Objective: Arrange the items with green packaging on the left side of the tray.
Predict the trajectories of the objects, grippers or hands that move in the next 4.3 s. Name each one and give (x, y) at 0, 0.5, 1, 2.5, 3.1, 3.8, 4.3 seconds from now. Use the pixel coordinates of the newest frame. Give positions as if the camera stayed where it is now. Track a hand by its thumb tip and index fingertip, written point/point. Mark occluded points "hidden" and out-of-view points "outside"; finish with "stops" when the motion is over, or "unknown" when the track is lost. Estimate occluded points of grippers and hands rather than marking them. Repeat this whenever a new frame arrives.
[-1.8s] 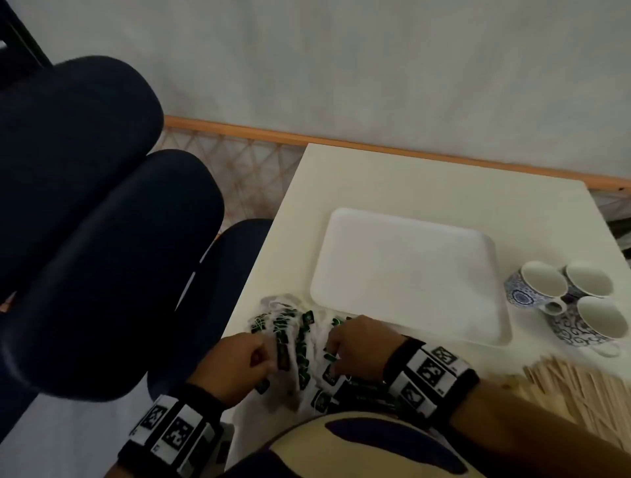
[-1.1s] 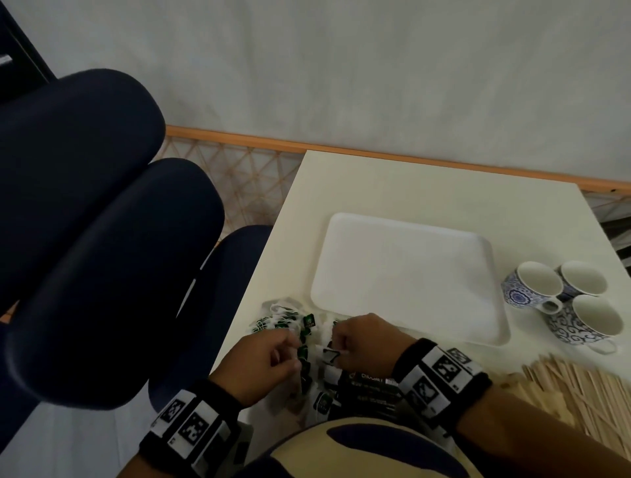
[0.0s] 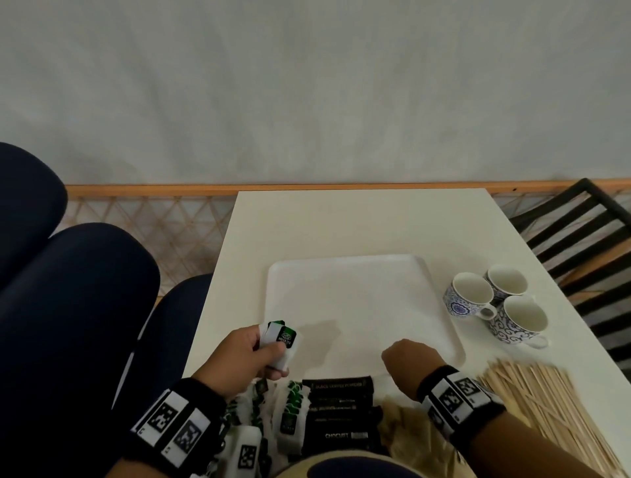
white tea bag with green tag: (279, 345) (299, 303) (275, 279) (281, 266) (279, 254) stops
white tea bag with green tag: hidden hidden hidden (248, 278) (262, 276) (278, 268) (277, 265)
left hand: (282, 345)/(288, 345) (290, 299)/(304, 304) (262, 280)/(275, 284) (242, 280)/(251, 282) (256, 275)/(264, 281) (245, 278)/(249, 280) (232, 304)/(234, 310)
right hand: (400, 363)/(394, 366) (301, 305)/(308, 315) (280, 281)/(287, 291) (289, 258)/(290, 262) (265, 280)/(273, 284) (282, 269)/(290, 272) (276, 275)/(290, 276)

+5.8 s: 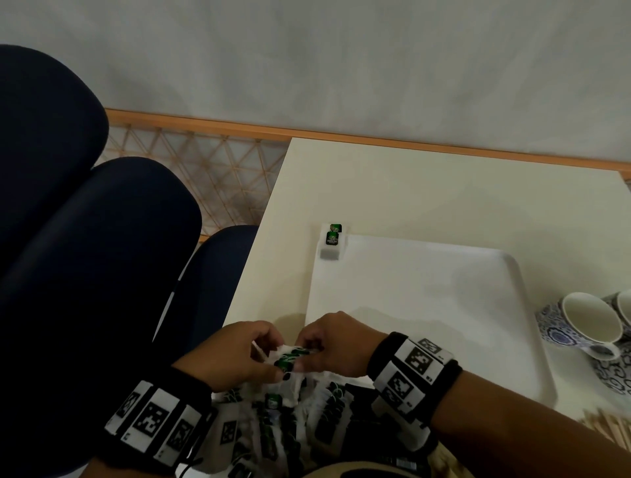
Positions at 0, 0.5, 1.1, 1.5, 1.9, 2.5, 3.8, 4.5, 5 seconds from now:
white tea bag with green tag: (289, 363) (292, 383) (299, 386) (299, 322) (307, 266) (320, 266) (329, 254) (330, 248) (330, 248)
left hand: (282, 380)/(282, 353) (279, 412)/(285, 374) (288, 365)/(291, 363) (302, 325)/(311, 318) (316, 281)/(315, 269) (307, 265)/(314, 278) (282, 254)/(290, 256) (279, 257)/(287, 257) (279, 259)/(288, 260)
right hand: (292, 363)/(298, 358) (302, 364)/(302, 370) (298, 365)/(295, 375) (303, 302)/(304, 318) (314, 278)/(325, 279) (324, 275)/(340, 266) (335, 250)/(336, 254) (334, 240)/(344, 232) (325, 253)/(338, 231)

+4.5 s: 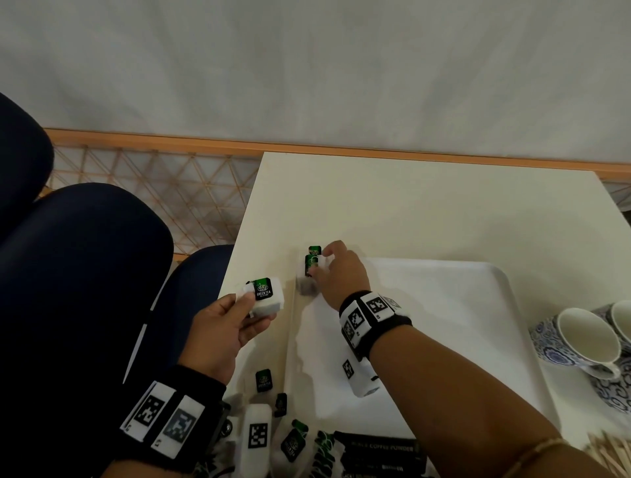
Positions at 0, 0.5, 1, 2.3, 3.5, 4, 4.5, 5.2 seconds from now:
white tea bag with green tag: (263, 296) (265, 298) (263, 298) (272, 295) (309, 274) (310, 276) hidden hidden
white tea bag with green tag: hidden hidden hidden hidden (260, 292) (265, 292) (306, 286) (307, 281)
left hand: (252, 294)/(261, 293) (253, 296)/(263, 295) (251, 296)/(262, 295) (260, 293)/(271, 294) (264, 289)/(270, 288) (266, 291)/(275, 291) (276, 293)/(276, 294) (266, 365)/(262, 336)
right hand: (313, 265)/(324, 255) (305, 279)/(318, 254) (311, 265)/(318, 266) (314, 271)/(328, 262) (315, 269)/(330, 274) (310, 262)/(327, 267) (312, 287)/(331, 299) (313, 276)/(327, 280)

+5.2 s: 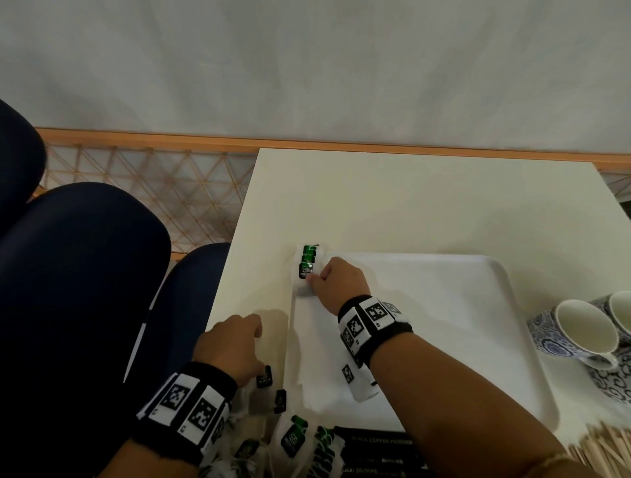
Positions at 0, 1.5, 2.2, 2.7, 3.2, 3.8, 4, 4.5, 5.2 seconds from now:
white tea bag with green tag: (263, 378) (310, 288) (306, 286) (306, 286) (306, 286) (306, 286) hidden hidden hidden
white tea bag with green tag: (280, 401) (280, 401) (280, 401) (282, 404) (312, 348) (308, 301) (308, 297) stops
white tea bag with green tag: hidden hidden hidden hidden (260, 392) (259, 351) (260, 350) (266, 337) (309, 309)
left hand: (265, 361)/(261, 333) (251, 330)/(255, 330) (249, 409)/(251, 389) (263, 418)/(262, 412) (268, 370)/(269, 368) (264, 356)/(266, 344) (264, 356)/(265, 344) (268, 349)/(269, 333) (267, 351)/(265, 331)
right hand: (311, 272)/(324, 276) (314, 283)/(326, 294) (271, 391)/(271, 368) (280, 408)/(280, 396) (311, 340)/(309, 329) (313, 289)/(314, 287) (313, 284)/(316, 285) (291, 294)/(301, 286) (314, 302)/(320, 311)

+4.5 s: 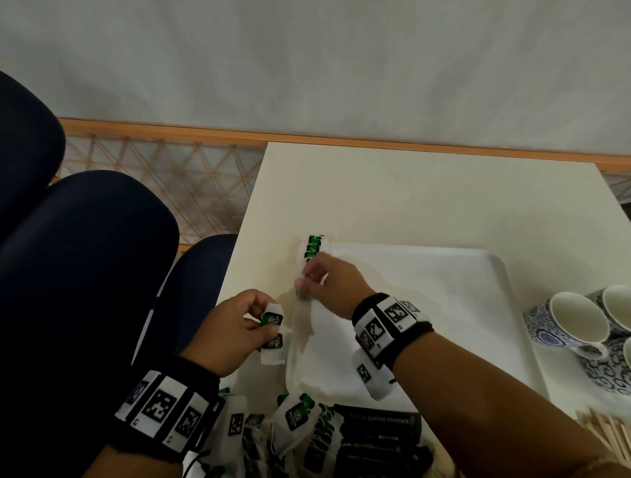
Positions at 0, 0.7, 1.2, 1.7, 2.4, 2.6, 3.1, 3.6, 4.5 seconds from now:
white tea bag with green tag: (272, 317) (313, 295) (309, 291) (311, 280) (311, 280) (311, 280) hidden hidden hidden
white tea bag with green tag: (273, 347) (269, 351) (268, 352) (279, 336) (306, 302) (307, 300) (312, 300) (309, 293) (309, 293)
left hand: (274, 329)/(275, 314) (272, 332)/(271, 313) (273, 332)/(272, 314) (282, 324)/(278, 305) (272, 312)/(271, 304) (281, 309)/(277, 300) (313, 316)/(289, 312) (313, 315)/(290, 299) (313, 304)/(294, 289)
right hand: (297, 279)/(306, 272) (318, 288)/(323, 297) (313, 283)/(322, 287) (278, 333)/(278, 314) (309, 295)/(322, 306) (311, 292)/(323, 301) (313, 306)/(327, 291) (334, 251)/(337, 244) (319, 234)/(321, 229)

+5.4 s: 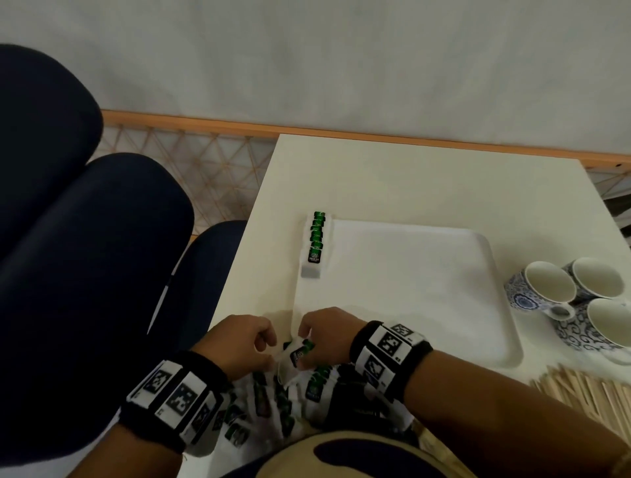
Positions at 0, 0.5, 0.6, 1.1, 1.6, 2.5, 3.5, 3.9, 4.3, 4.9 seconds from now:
white tea bag with green tag: (296, 358) (289, 364) (289, 355) (288, 281) (291, 282) (313, 266) (315, 256) (315, 256) hidden hidden
white tea bag with green tag: hidden hidden hidden hidden (271, 266) (265, 268) (296, 272) (316, 272) (313, 271) (310, 264)
left hand: (276, 361)/(277, 343) (282, 382)/(289, 340) (288, 373)/(295, 337) (288, 291)/(283, 288) (293, 286)/(289, 272) (273, 275)/(275, 275) (302, 282)/(301, 284) (271, 279)/(274, 281) (219, 334)/(219, 326) (236, 364)/(231, 359)
right hand: (296, 366)/(304, 336) (291, 376)/(297, 361) (289, 365)/(293, 353) (295, 293)/(305, 270) (298, 280)/(301, 277) (319, 259)/(324, 262) (292, 277)/(300, 280) (319, 269)/(327, 279) (314, 266)/(331, 264) (265, 328)/(268, 319)

